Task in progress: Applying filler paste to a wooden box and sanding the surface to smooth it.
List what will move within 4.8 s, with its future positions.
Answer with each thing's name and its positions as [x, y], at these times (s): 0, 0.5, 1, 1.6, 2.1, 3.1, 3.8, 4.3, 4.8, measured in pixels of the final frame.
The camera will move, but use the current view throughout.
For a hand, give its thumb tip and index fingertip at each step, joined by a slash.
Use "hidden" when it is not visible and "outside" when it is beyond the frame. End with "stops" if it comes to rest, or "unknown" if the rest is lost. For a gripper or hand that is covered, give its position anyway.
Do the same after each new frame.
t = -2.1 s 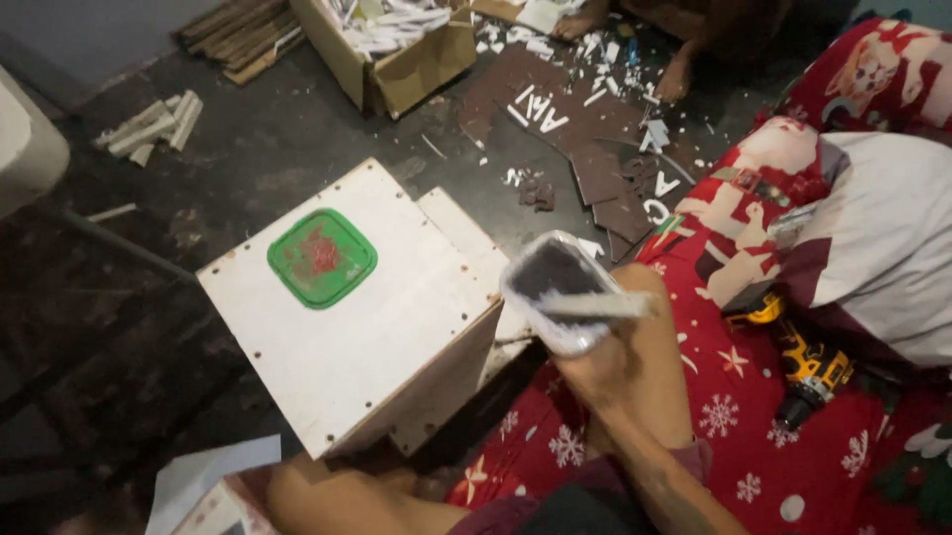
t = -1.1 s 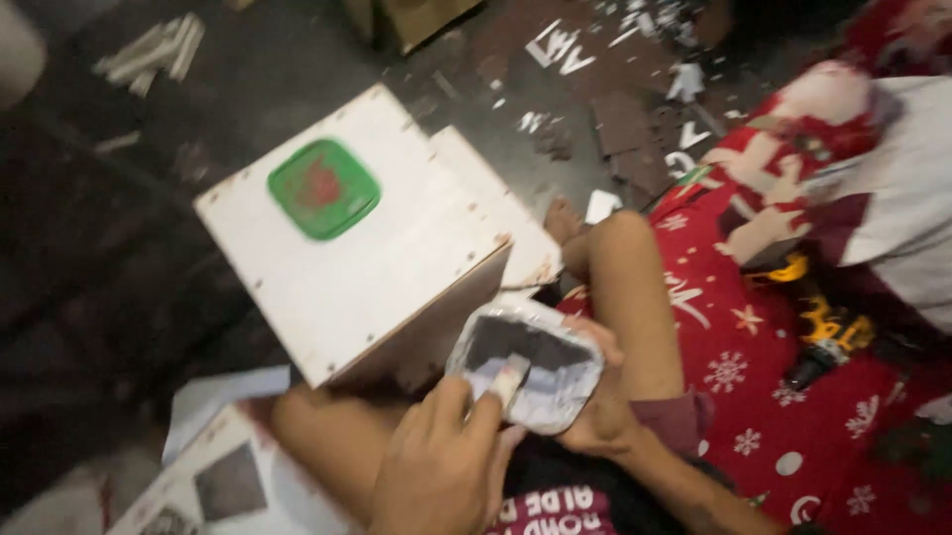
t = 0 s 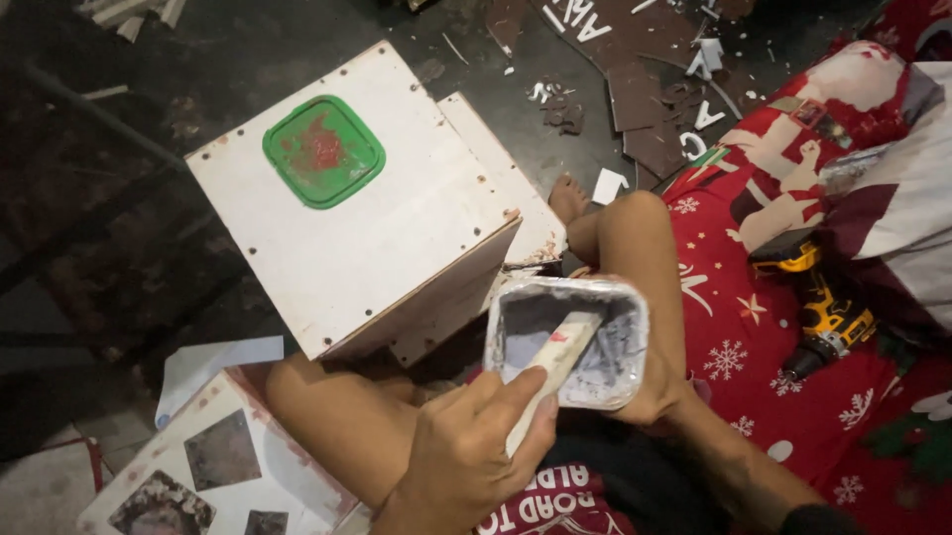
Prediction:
white plastic tub of filler paste: [567, 342] [571, 365] [569, 379] [574, 387] [560, 396] [539, 384] [609, 334] [594, 135] [528, 187]
flat pale mixing stick: [547, 379] [554, 386] [544, 381] [552, 398] [532, 408] [430, 449] [421, 449] [352, 431] [294, 416]
left hand: [552, 401]/[543, 370] [567, 416]/[561, 378] [552, 435]/[535, 407] [542, 471]/[540, 466] [512, 463]/[531, 419] [405, 472]/[424, 437] [347, 491]/[367, 450] unknown
right hand: [634, 325]/[603, 268] [618, 422]/[610, 308] [622, 417]/[589, 332] [608, 423]/[557, 347] [606, 435]/[546, 341] [583, 421]/[552, 329] [638, 311]/[607, 255] [558, 180]/[645, 149] [503, 219]/[566, 185]

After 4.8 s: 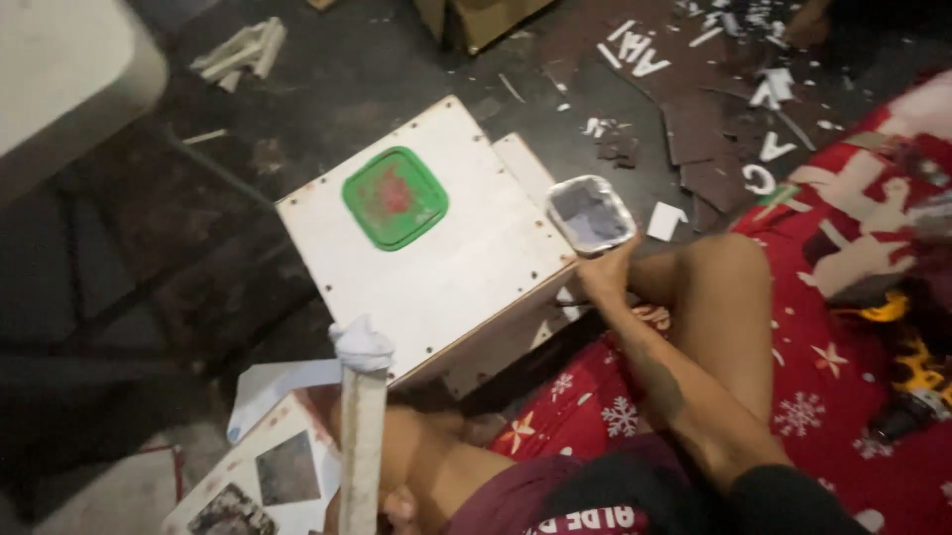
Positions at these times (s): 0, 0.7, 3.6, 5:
flat pale mixing stick: [361, 434] [408, 426] [628, 381] [590, 413]
left hand: [408, 508]/[393, 516] outside/[403, 461] [235, 483]/[239, 499] [218, 395]/[194, 394]
right hand: [565, 251]/[630, 218] [600, 289]/[637, 253] [600, 428]/[590, 404] [573, 451]/[560, 412]

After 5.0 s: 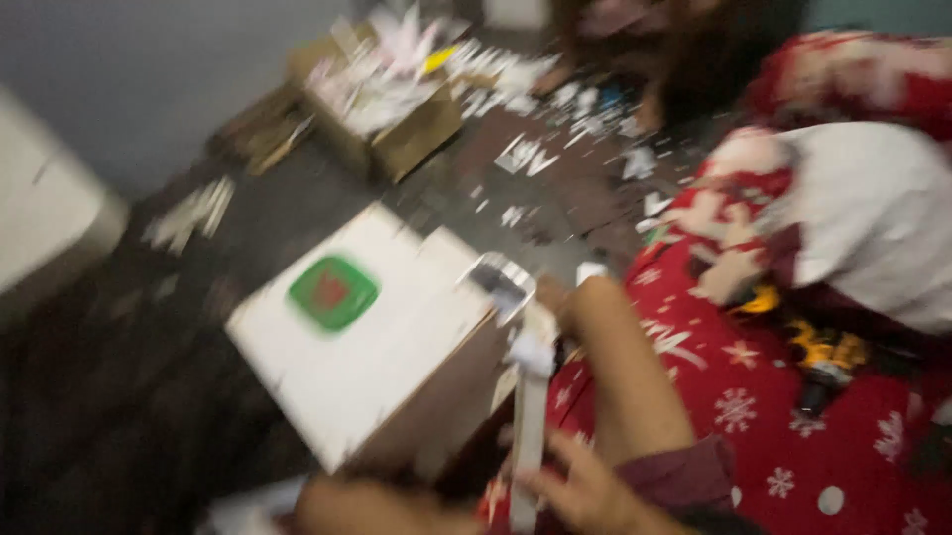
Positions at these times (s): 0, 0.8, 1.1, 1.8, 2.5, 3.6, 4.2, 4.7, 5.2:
flat pale mixing stick: [528, 428] [493, 454] [494, 448] [491, 417] [477, 418] [492, 395] [496, 396] [478, 402] [477, 411]
rectangular metal scraper blade: hidden [393, 510] [402, 506] [365, 516] [356, 511] outside [384, 514] [412, 495] [393, 512]
left hand: [174, 510]/[148, 517] [385, 494]/[382, 459] [391, 492]/[388, 457] [376, 520]/[361, 484] [375, 507]/[355, 478] outside/[324, 490] [373, 508]/[368, 473] [392, 499]/[385, 467] [378, 534]/[352, 499]
right hand: [518, 464]/[505, 436] [516, 469]/[503, 489] [505, 464]/[496, 473] [517, 436]/[497, 402] [500, 452]/[489, 419] [509, 428]/[501, 408] [519, 430]/[501, 395] [486, 464]/[475, 421] [510, 429]/[486, 395]

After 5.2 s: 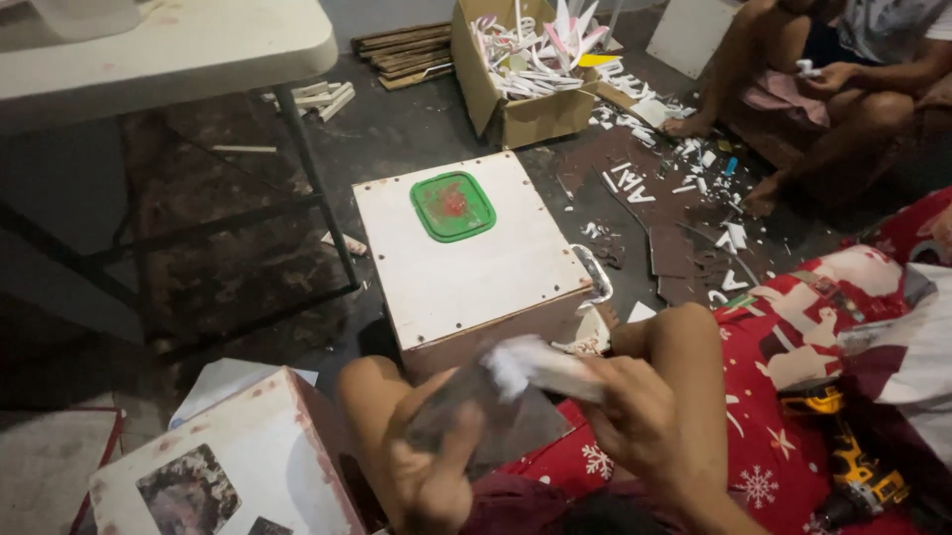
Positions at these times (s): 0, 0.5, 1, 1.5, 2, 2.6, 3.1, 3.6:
flat pale mixing stick: [558, 372] [591, 371] [574, 378] [554, 342] [569, 370] [535, 404] [534, 402] [536, 384]
rectangular metal scraper blade: [483, 412] [453, 418] [467, 413] [590, 530] [446, 401] [438, 390] [368, 385] [438, 389]
left hand: [468, 423]/[447, 386] [456, 426]/[459, 389] [468, 424]/[477, 388] [521, 499]/[557, 466] [428, 403]/[407, 375] [414, 386]/[406, 366] [342, 392]/[311, 371] [418, 387]/[411, 359]
right hand: [580, 400]/[575, 360] [618, 382]/[612, 344] [626, 377]/[596, 348] [598, 369]/[588, 330] [589, 409]/[567, 415] [544, 445]/[533, 436] [549, 448]/[540, 417] [550, 434]/[546, 389]

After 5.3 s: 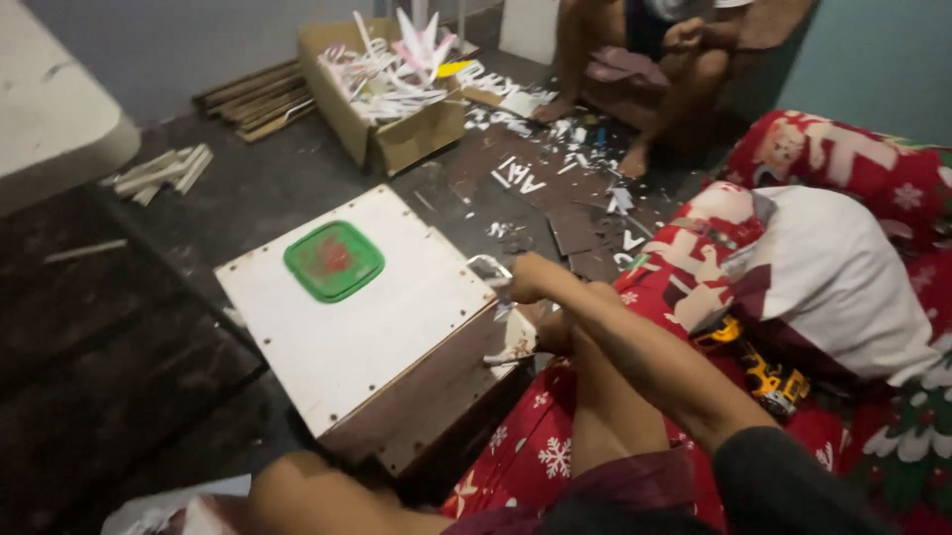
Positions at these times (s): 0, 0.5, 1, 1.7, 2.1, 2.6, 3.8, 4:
rectangular metal scraper blade: hidden hidden [291, 494] [459, 422] [574, 341] [613, 318] [481, 312] [482, 312]
right hand: [496, 293]/[514, 285] [497, 297]/[502, 272] [526, 353]/[514, 375] [492, 438]/[514, 465] [600, 350]/[592, 358] [638, 329]/[630, 336] [504, 297]/[498, 309] [503, 297]/[492, 303]

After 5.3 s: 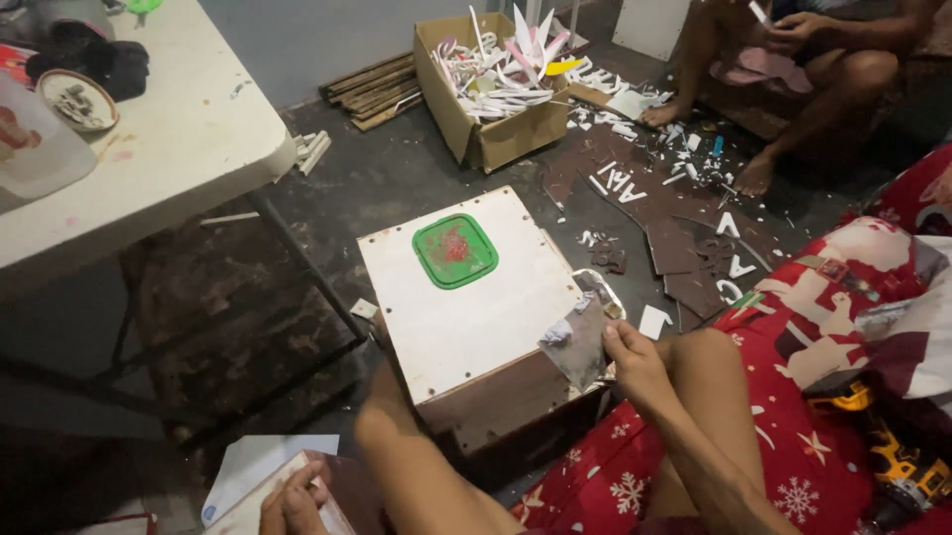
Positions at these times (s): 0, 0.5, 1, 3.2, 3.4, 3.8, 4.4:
rectangular metal scraper blade: [580, 340] [592, 336] [723, 384] [718, 364] [724, 345] [664, 319] [585, 325]
cream hardener squeeze tube: [364, 311] [364, 311] [364, 311] hidden [243, 377] [281, 371] [362, 377]
right hand: [608, 328]/[600, 344] [628, 322]/[620, 326] [739, 370]/[736, 375] [748, 356]/[733, 362] [750, 340]/[735, 343] [683, 314]/[648, 336] [614, 313]/[600, 299]

